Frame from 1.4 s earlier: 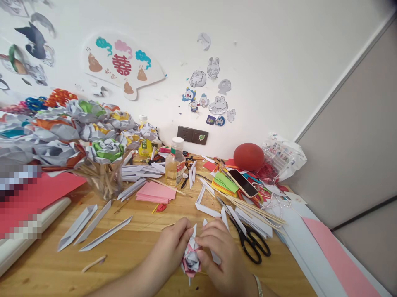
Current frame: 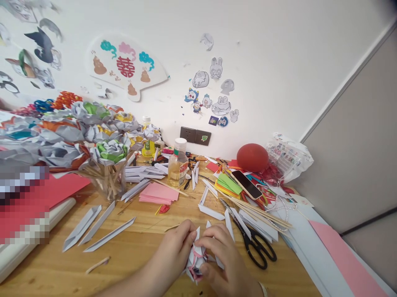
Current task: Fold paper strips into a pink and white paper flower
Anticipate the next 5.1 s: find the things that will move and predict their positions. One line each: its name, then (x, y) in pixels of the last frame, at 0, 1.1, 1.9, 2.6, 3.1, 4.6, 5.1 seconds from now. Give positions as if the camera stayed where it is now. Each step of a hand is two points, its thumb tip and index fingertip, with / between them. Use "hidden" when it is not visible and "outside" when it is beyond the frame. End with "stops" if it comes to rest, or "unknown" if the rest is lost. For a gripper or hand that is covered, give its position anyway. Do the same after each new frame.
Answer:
pink and white paper flower: (196, 262) (193, 257) (207, 247) (206, 253) (204, 257) (197, 266) (198, 263)
left hand: (196, 231)/(194, 244) (193, 224)/(190, 238) (203, 230)/(200, 240) (204, 244)/(210, 235) (204, 243)/(208, 242) (195, 243)/(193, 253) (201, 234)/(197, 242)
right hand: (202, 271)/(195, 250) (194, 293)/(191, 240) (212, 230)/(209, 226) (208, 242)/(210, 238) (207, 242)/(210, 239) (204, 251)/(205, 250) (204, 246)/(206, 249)

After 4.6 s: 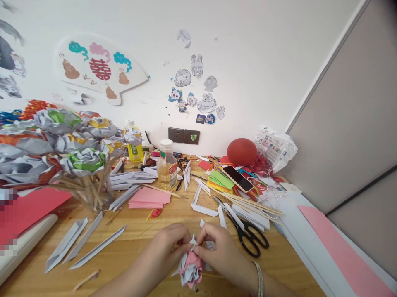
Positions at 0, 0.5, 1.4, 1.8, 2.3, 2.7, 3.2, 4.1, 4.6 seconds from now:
pink and white paper flower: (191, 266) (191, 263) (189, 258) (188, 257) (185, 254) (187, 245) (190, 253) (196, 251) (195, 253)
left hand: (189, 244)/(187, 254) (193, 234)/(190, 243) (191, 228)/(186, 242) (190, 227)/(185, 241) (186, 224)/(182, 238) (186, 219)/(180, 234) (185, 226)/(183, 241) (194, 237)/(200, 241) (193, 239)/(198, 237)
right hand: (197, 250)/(198, 249) (197, 245)/(199, 248) (193, 240)/(190, 242) (199, 248)/(187, 247) (194, 263)/(179, 244) (205, 226)/(198, 218) (198, 235)/(194, 230) (202, 234)/(202, 234) (201, 235)/(200, 237)

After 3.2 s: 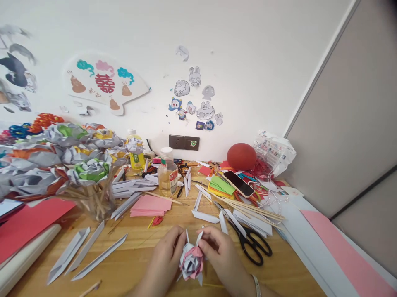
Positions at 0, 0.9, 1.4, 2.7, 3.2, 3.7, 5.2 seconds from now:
pink and white paper flower: (192, 262) (198, 260) (196, 262) (194, 267) (197, 266) (195, 278) (191, 270)
left hand: (186, 234)/(184, 249) (195, 245)/(201, 248) (194, 247)/(199, 245) (194, 249)/(190, 253) (197, 254)/(195, 261) (205, 256)/(193, 258) (197, 237)/(188, 249)
right hand: (199, 242)/(196, 237) (203, 242)/(203, 241) (202, 242)/(201, 245) (198, 251)/(198, 248) (200, 253)/(203, 259) (199, 261)/(200, 254) (196, 251)/(193, 254)

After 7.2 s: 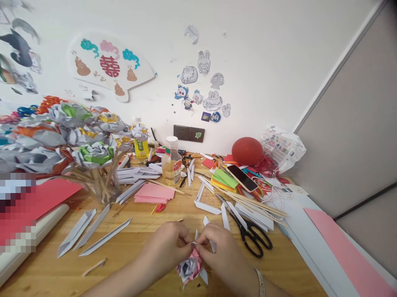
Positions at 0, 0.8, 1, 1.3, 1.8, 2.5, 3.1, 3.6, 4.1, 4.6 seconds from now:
pink and white paper flower: (190, 266) (186, 259) (186, 249) (188, 250) (195, 241) (197, 239) (198, 241) (197, 273) (197, 268) (197, 265)
left hand: (186, 248)/(190, 257) (200, 226)/(189, 235) (194, 220)/(188, 230) (194, 217)/(186, 230) (193, 216)/(192, 221) (197, 233)/(205, 226) (195, 231)/(195, 238) (200, 253)/(191, 253) (195, 244)/(188, 248) (199, 239)/(195, 243)
right hand: (199, 247)/(198, 252) (201, 253)/(185, 249) (199, 240)/(188, 234) (201, 250)/(188, 234) (203, 227)/(200, 221) (202, 229)/(200, 227) (202, 232)/(203, 235) (194, 256)/(198, 244) (195, 249)/(197, 236) (197, 244)/(198, 245)

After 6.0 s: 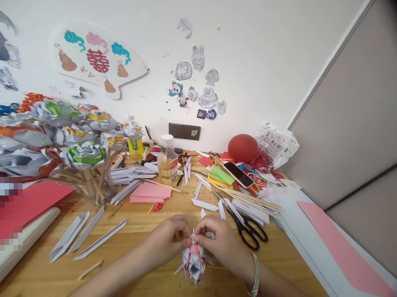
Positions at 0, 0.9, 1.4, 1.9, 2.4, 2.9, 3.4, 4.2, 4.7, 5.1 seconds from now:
pink and white paper flower: (194, 261) (191, 259) (191, 257) (189, 256) (188, 251) (189, 244) (195, 237) (192, 231) (185, 222) (186, 222)
left hand: (194, 240)/(189, 246) (197, 227)/(194, 237) (199, 229)/(189, 239) (200, 230)/(189, 239) (197, 224)/(184, 235) (194, 218)/(185, 230) (193, 217)/(190, 224) (193, 241)/(198, 223) (190, 224)/(188, 219) (189, 225)/(187, 221)
right hand: (195, 238)/(193, 239) (195, 241)/(194, 245) (193, 239)/(190, 243) (195, 258)/(189, 257) (190, 271)/(183, 237) (195, 268)/(186, 234) (207, 220)/(202, 217) (204, 218)/(202, 216) (185, 249)/(196, 239) (196, 233)/(199, 245)

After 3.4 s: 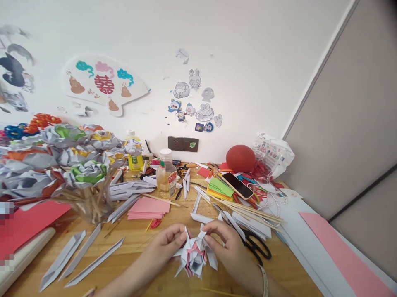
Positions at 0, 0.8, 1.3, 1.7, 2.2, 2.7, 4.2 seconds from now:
pink and white paper flower: (194, 256) (191, 249) (184, 240) (185, 239) (185, 242) (186, 241) (194, 248)
left hand: (191, 233)/(189, 241) (192, 260)/(198, 240) (190, 242)/(187, 235) (188, 243)/(186, 237) (183, 254)/(193, 235) (183, 253)/(193, 229) (191, 246)/(191, 255)
right hand: (206, 236)/(201, 233) (203, 233)/(201, 232) (184, 270)/(196, 258) (196, 251)/(199, 265) (195, 255)/(199, 262) (203, 247)/(207, 248) (201, 247)/(196, 243)

